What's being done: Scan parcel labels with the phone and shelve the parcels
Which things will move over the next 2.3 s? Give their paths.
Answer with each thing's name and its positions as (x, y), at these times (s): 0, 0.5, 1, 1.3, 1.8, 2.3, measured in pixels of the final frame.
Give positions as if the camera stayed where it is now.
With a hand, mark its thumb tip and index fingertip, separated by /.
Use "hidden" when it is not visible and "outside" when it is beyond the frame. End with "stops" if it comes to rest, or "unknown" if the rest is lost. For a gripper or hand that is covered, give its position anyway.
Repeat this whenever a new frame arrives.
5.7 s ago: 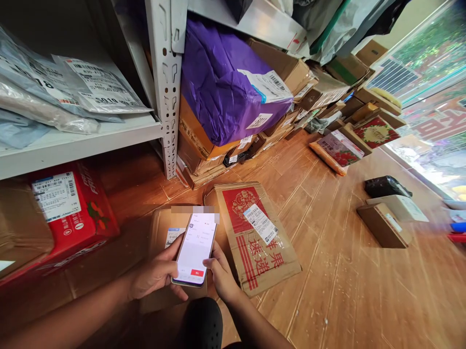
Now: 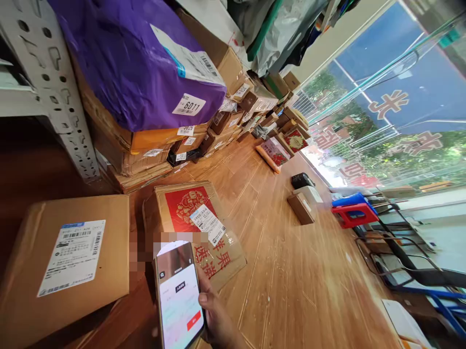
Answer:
smartphone: (179, 296) (221, 276) (219, 268) (218, 269) stops
right hand: (197, 302)/(180, 266) (240, 260)/(221, 250) (239, 252)/(217, 245) (239, 255)/(214, 244) (216, 311)/(212, 248) (218, 308)/(214, 246)

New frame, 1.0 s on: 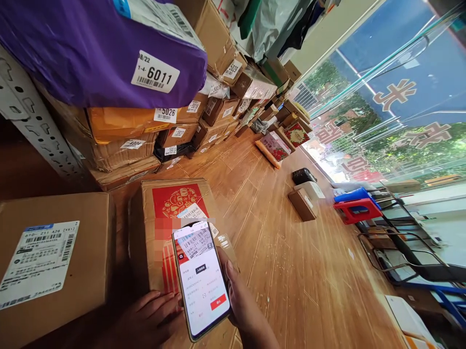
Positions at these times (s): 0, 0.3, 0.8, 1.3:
right hand: (226, 258)/(201, 249) (224, 262)/(199, 248) (195, 333)/(195, 253) (196, 330)/(197, 251)

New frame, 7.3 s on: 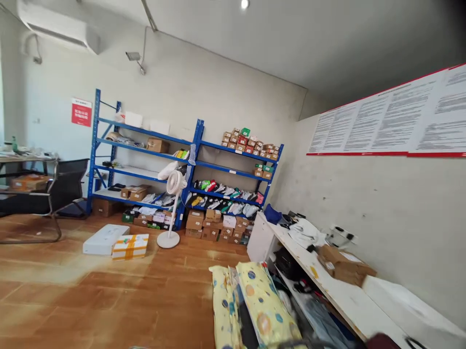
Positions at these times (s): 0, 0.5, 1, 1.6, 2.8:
smartphone: hidden hidden (81, 242) (79, 229) (78, 228)

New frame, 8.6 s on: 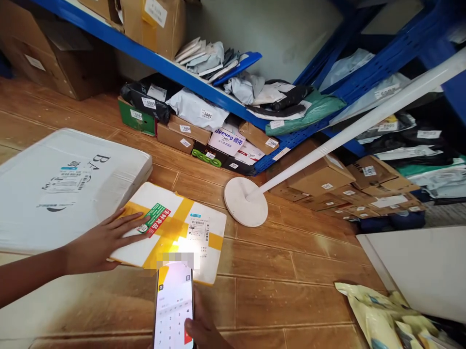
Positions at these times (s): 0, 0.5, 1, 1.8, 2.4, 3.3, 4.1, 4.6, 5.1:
smartphone: (174, 306) (189, 291) (190, 288) (190, 289) (185, 294) (171, 307) (15, 253) outside outside
left hand: (122, 260)/(149, 234) (124, 260)/(147, 232) (126, 272)/(149, 233) (125, 270)/(149, 234) (126, 270)/(149, 233) (127, 266)/(156, 237) (35, 241)/(51, 218) unknown
right hand: (185, 323)/(176, 282) (209, 284)/(195, 260) (210, 282)/(193, 262) (194, 321)/(195, 267) (178, 330)/(188, 275) outside/(176, 278) (15, 245)/(39, 234) (13, 206)/(23, 209) unknown

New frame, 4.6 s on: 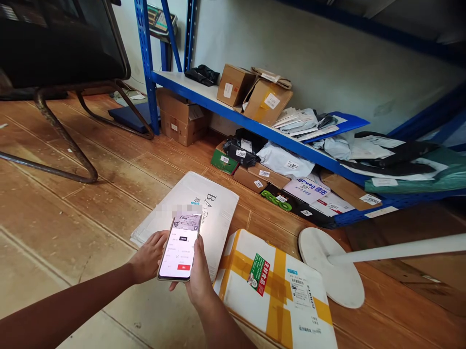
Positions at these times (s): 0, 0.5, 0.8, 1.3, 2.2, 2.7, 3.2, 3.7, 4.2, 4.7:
smartphone: (181, 245) (183, 247) (184, 248) (187, 255) (184, 256) (183, 257) (187, 265) (200, 267) (247, 249) (239, 253)

